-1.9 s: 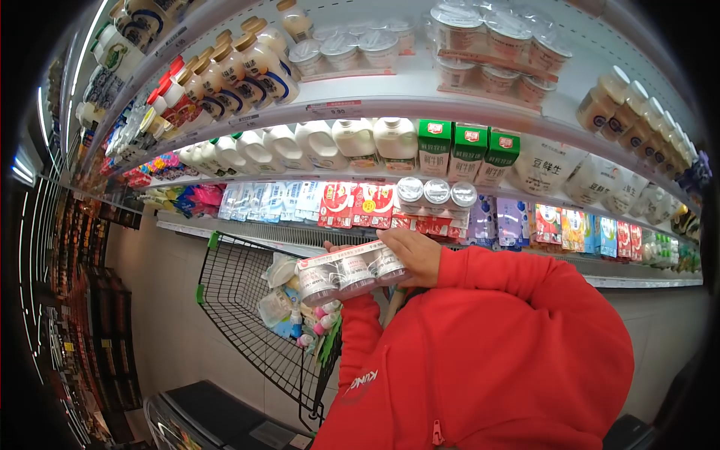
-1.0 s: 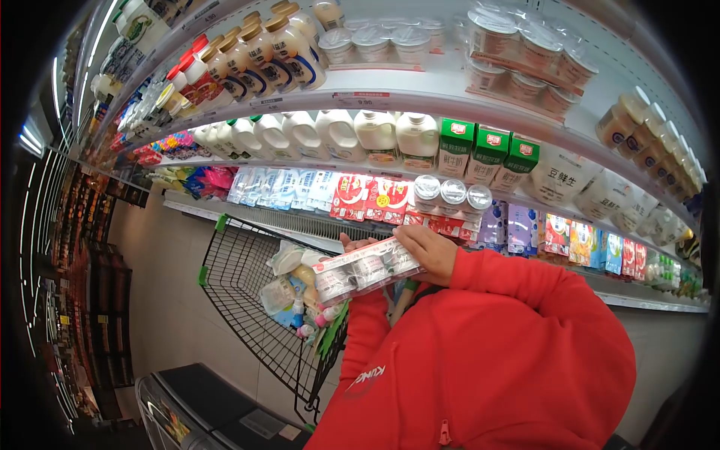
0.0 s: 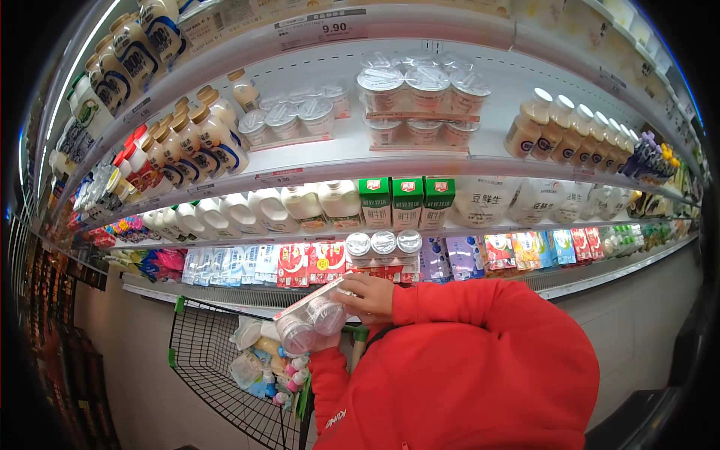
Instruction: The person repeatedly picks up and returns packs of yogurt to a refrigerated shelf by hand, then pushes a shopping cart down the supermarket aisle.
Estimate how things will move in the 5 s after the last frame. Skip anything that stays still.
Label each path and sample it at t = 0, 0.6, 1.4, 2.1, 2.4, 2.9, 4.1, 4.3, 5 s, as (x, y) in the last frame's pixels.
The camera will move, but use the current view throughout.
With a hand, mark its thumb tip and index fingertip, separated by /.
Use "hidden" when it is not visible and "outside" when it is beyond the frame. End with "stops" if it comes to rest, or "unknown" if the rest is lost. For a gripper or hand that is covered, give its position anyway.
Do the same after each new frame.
three-cup yogurt pack: (319, 316) (388, 231) (381, 234) stops
three-cup yogurt pack: (285, 123) (285, 123) (285, 123) (282, 124) (282, 124) (293, 223) (301, 325) (295, 335) (297, 327)
left hand: (308, 317)/(317, 298) (291, 308)/(317, 293) (292, 306)/(316, 293) (290, 308)/(316, 296) (293, 306)/(318, 293) (294, 308)/(313, 291) (290, 318)/(304, 294) stops
right hand: (357, 309)/(335, 294) (414, 244)/(404, 216) (406, 245)/(395, 219) (300, 133)/(299, 99) (300, 134)/(300, 105) (323, 217)/(315, 200) (348, 325)/(328, 314) (349, 314)/(332, 307) (341, 279)/(322, 267)

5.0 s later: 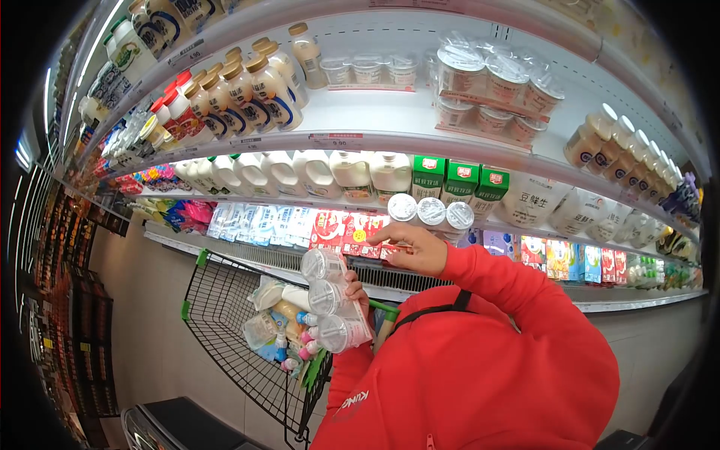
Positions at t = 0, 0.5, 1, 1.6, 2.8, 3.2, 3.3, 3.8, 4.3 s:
three-cup yogurt pack: (332, 299) (343, 287) (346, 280) (346, 280) (354, 59) (365, 72) stops
three-cup yogurt pack: (369, 73) (369, 66) (354, 87) (354, 106) (354, 106) (354, 106) (353, 107) (322, 164) (367, 284)
left hand: (324, 290)/(342, 269) (329, 286)/(336, 273) (322, 280)/(333, 265) (315, 287)/(326, 266) (365, 292)/(368, 288) (343, 290)/(344, 289) (345, 288)/(345, 287) (345, 288)/(345, 300) (311, 294)/(336, 263)
right hand: (391, 256)/(372, 240) (351, 79)/(355, 48) (353, 103)/(348, 71) (334, 229)/(318, 195) (375, 58)/(347, 43) (349, 80)/(346, 61) (338, 102)/(336, 75) (355, 168)/(308, 139) (377, 282)/(365, 276)

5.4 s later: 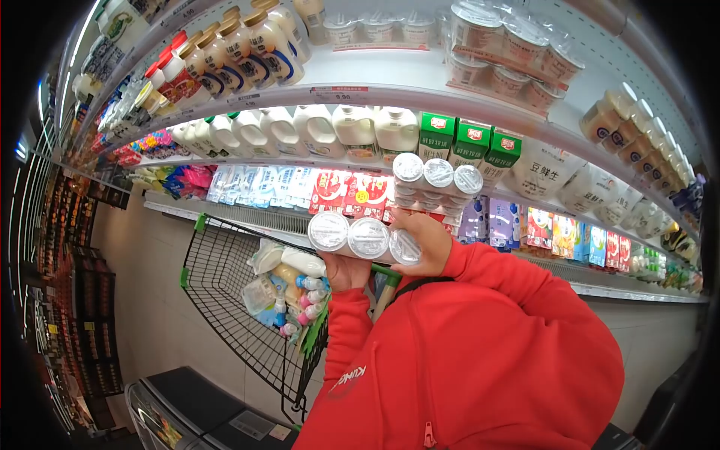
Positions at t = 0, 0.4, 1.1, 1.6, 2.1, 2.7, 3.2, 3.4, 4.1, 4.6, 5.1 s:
three-cup yogurt pack: (438, 178) (438, 178) (438, 178) (438, 178) (438, 178) (438, 178) (433, 179) (418, 186) (371, 249) (364, 252) (382, 233)
three-cup yogurt pack: (367, 240) (364, 249) (372, 161) (352, 48) (366, 50) (369, 40) stops
left hand: (318, 250)/(338, 218) (320, 264)/(330, 219) (329, 263)/(345, 225) (340, 259)/(357, 224) unknown
right hand: (400, 265)/(395, 209) (397, 272)/(394, 219) (421, 176)/(401, 140) (374, 51)/(362, 30) (372, 50)/(352, 26) (386, 158)/(366, 130) (446, 190)/(436, 157) (433, 198)/(429, 156) (393, 256)/(379, 214) (402, 263)/(395, 199) (411, 227)/(400, 213)

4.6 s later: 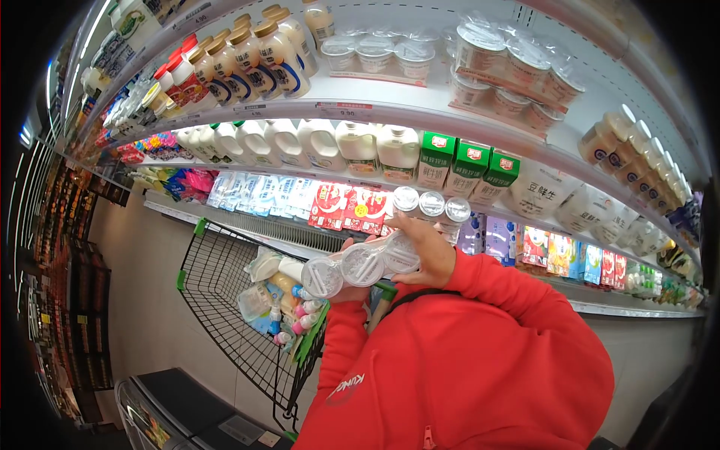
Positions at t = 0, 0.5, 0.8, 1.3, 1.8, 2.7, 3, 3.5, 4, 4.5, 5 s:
three-cup yogurt pack: (361, 267) (379, 248) (380, 248) (376, 261) (380, 262) (362, 57) (338, 210) (355, 270) (343, 107) (357, 79) (364, 77)
left hand: (317, 263)/(349, 237) (321, 256)/(360, 238) (321, 255)/(365, 240) (325, 256)/(365, 238) (318, 265)/(366, 247) (322, 255)/(356, 235) (329, 269)/(348, 234) (330, 255)/(357, 244) (328, 253)/(369, 241) (330, 254)/(364, 237) (335, 249)/(364, 236)
right hand: (398, 278)/(393, 217) (408, 243)/(398, 230) (408, 242)/(397, 233) (415, 255)/(399, 235) (417, 251)/(411, 245) (391, 75)/(382, 38) (371, 218)/(354, 167) (371, 254)/(335, 246) (374, 128)/(347, 72) (383, 83)/(362, 54) (421, 213)/(410, 184)

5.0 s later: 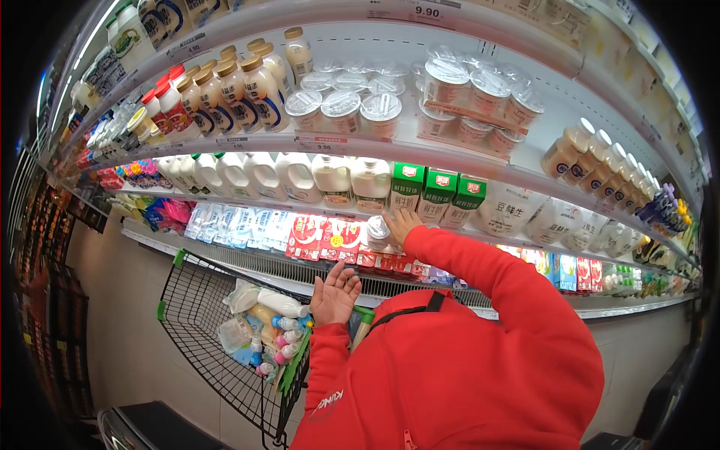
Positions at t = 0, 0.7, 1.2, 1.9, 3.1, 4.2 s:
three-cup yogurt pack: (398, 233) (355, 262) (340, 280) (323, 279) (341, 58) (343, 58)
left hand: (315, 277)/(342, 263) (325, 286)/(338, 263) (313, 291)/(327, 268) (299, 294)/(312, 267) (346, 289)/(357, 267) (343, 291)/(359, 269)
right hand: (395, 239)/(383, 213) (361, 279)/(340, 236) (342, 118)/(334, 92) (337, 204)/(325, 176) (361, 61)/(359, 41) (412, 254)/(402, 229)

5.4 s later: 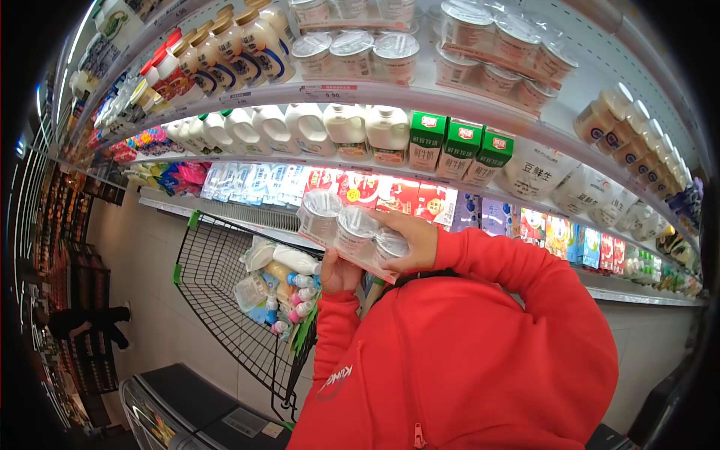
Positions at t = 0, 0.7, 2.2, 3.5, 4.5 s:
three-cup yogurt pack: (353, 233) (326, 16) (345, 17) stops
black wire shopping cart with green trim: (254, 299) (254, 299) (250, 305) (338, 427) outside
left hand: (330, 247)/(339, 221) (336, 247)/(351, 220) (271, 391)/(265, 392) outside outside
right hand: (387, 262)/(370, 213) (368, 26)/outside (360, 292)/(343, 279) outside outside

